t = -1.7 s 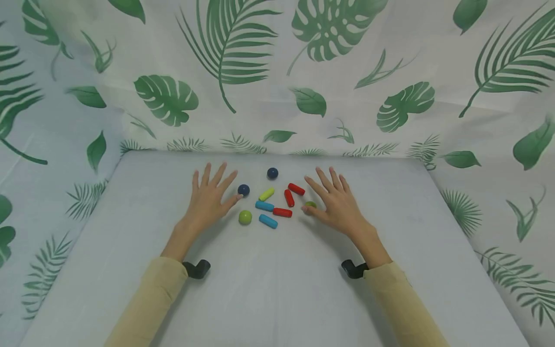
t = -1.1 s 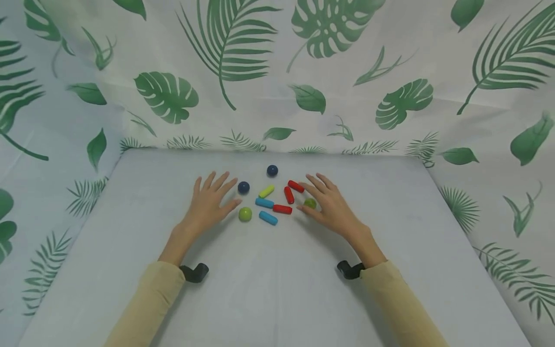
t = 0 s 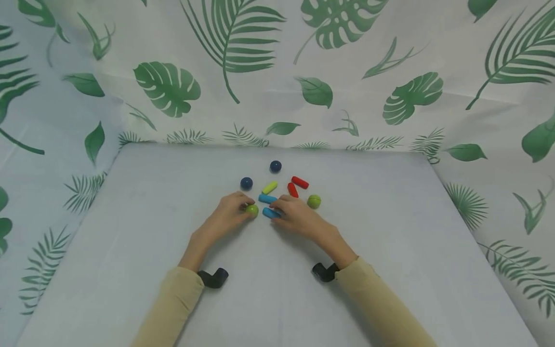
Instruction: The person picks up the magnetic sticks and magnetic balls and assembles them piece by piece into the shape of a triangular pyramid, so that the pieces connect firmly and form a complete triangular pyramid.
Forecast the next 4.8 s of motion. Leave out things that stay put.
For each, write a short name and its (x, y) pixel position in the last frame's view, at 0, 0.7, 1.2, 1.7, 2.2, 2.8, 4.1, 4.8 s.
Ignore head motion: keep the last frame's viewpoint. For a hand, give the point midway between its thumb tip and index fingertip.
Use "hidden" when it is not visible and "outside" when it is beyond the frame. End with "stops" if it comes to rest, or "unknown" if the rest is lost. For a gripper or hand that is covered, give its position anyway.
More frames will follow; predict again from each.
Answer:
green magnetic ball: (314, 201) (314, 201) (314, 201) hidden hidden (320, 201) (311, 203) (297, 205)
right hand: (281, 215) (276, 213) (276, 206) (290, 198) (309, 195) (328, 191) (318, 201) (303, 206)

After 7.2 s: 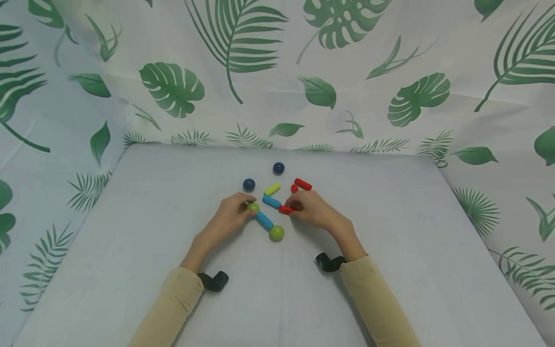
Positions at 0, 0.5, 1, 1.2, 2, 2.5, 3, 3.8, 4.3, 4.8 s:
red magnetic stick: (287, 210) (286, 209) (282, 210) (278, 208) (269, 211) stops
dark blue magnetic ball: (278, 169) (278, 169) (278, 169) (278, 169) (278, 169) (278, 169) (278, 169) (280, 170) (287, 182) (294, 200)
right hand: (297, 210) (294, 209) (291, 210) (288, 210) (280, 202) (286, 178) (292, 166) (288, 169) (295, 183) (301, 200)

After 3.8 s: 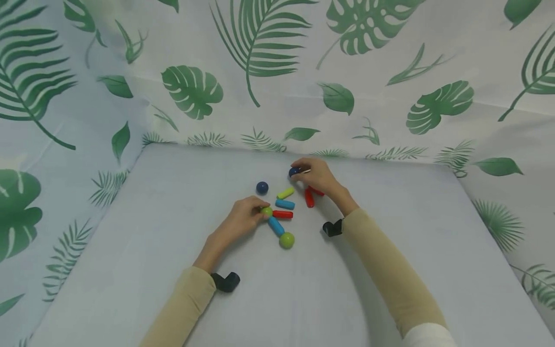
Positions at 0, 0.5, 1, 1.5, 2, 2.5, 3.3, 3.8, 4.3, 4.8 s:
green magnetic ball: (267, 212) (267, 212) (267, 212) (267, 212) (268, 213) (268, 213) (271, 220) (272, 225) (276, 228) (282, 231)
green magnetic ball: (287, 240) (287, 240) (287, 240) (287, 240) (287, 240) (287, 240) (297, 244) (301, 245) (307, 242) (315, 243)
light blue magnetic stick: (277, 227) (277, 227) (277, 227) (277, 227) (277, 227) (277, 227) (283, 232) (286, 236) (291, 235) (299, 236)
red magnetic stick: (283, 214) (283, 214) (283, 214) (283, 214) (283, 214) (283, 214) (288, 220) (287, 221) (290, 220) (294, 219)
red magnetic stick: (309, 198) (309, 198) (309, 198) (309, 198) (309, 198) (310, 199) (311, 203) (321, 218) (319, 224) (312, 225)
dark blue magnetic ball: (294, 173) (301, 187) (308, 205) (302, 214) (300, 215) (300, 215) (304, 218) (304, 218) (305, 215) (305, 211)
left hand: (279, 211) (279, 211) (279, 211) (280, 211) (280, 211) (280, 212) (285, 220) (285, 224) (289, 225) (295, 229)
right hand: (302, 173) (309, 188) (315, 205) (311, 215) (317, 210) (321, 201) (322, 203) (330, 216) (328, 222) (320, 221)

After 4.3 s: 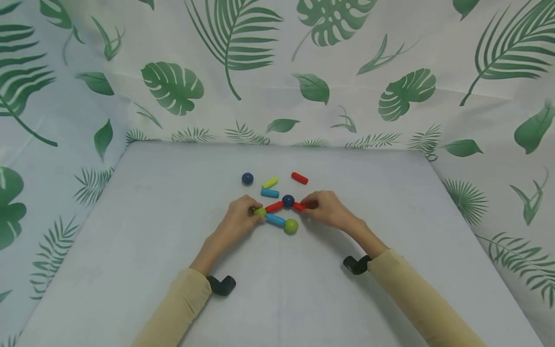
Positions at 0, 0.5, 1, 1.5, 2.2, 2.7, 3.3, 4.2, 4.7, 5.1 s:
green magnetic ball: (260, 214) (267, 217) (270, 219) (272, 219) (265, 222) stops
green magnetic ball: (291, 227) (299, 227) (302, 225) (305, 222) (298, 222) stops
light blue magnetic stick: (276, 221) (283, 222) (287, 222) (289, 222) (282, 222) stops
light blue magnetic stick: (270, 193) (270, 193) (270, 193) (270, 193) (273, 194) (269, 194) (273, 194) (273, 205) stops
left hand: (274, 213) (280, 216) (283, 218) (286, 218) (284, 193) (281, 194) (284, 196) (280, 211) (277, 214) (277, 216)
right hand: (311, 208) (303, 208) (303, 208) (309, 215) (310, 215) (308, 214) (306, 214) (303, 215) (301, 215) (304, 203)

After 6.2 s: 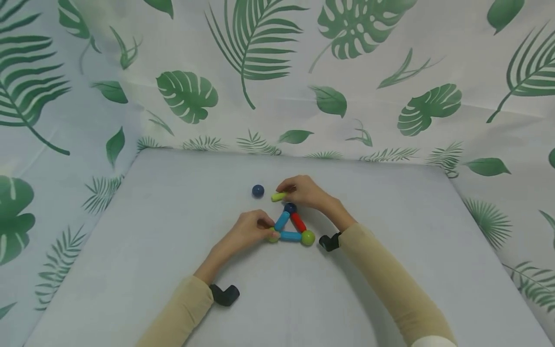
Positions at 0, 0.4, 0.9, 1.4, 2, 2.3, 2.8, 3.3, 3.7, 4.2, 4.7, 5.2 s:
red magnetic stick: (311, 190) (311, 190) (311, 190) (311, 190) (311, 190) (311, 190) (311, 190) (312, 190) (310, 190) (310, 191) (310, 198) (306, 214)
yellow-green magnetic stick: (278, 197) (284, 195) (298, 195) (295, 208) stops
right hand: (290, 195) (295, 194) (306, 196) (302, 210) (300, 210) (299, 210) (311, 202) (321, 190) (320, 190) (321, 192) (320, 199) (315, 214)

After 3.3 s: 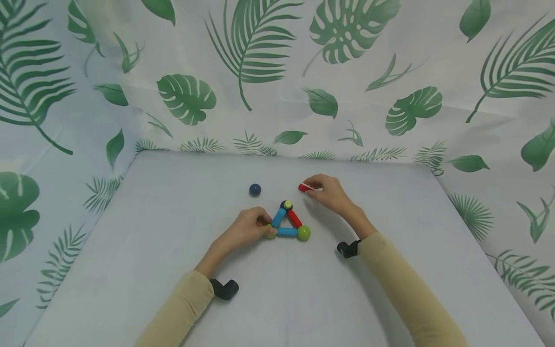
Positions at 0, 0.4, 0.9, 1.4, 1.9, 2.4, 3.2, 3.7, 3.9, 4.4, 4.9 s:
red magnetic stick: (306, 188) (305, 188) (305, 190) (305, 196) (302, 211) (299, 217) stops
dark blue magnetic ball: (255, 190) (255, 190) (255, 190) (255, 190) (255, 190) (255, 190) (255, 190) (257, 189) (262, 190) (287, 200) (291, 207)
left hand: (283, 227) (283, 227) (284, 227) (284, 226) (283, 226) (283, 226) (268, 189) (270, 190) (277, 191) (299, 201) (304, 208)
right hand: (315, 188) (314, 188) (315, 190) (314, 196) (310, 210) (307, 219) (306, 222) stops

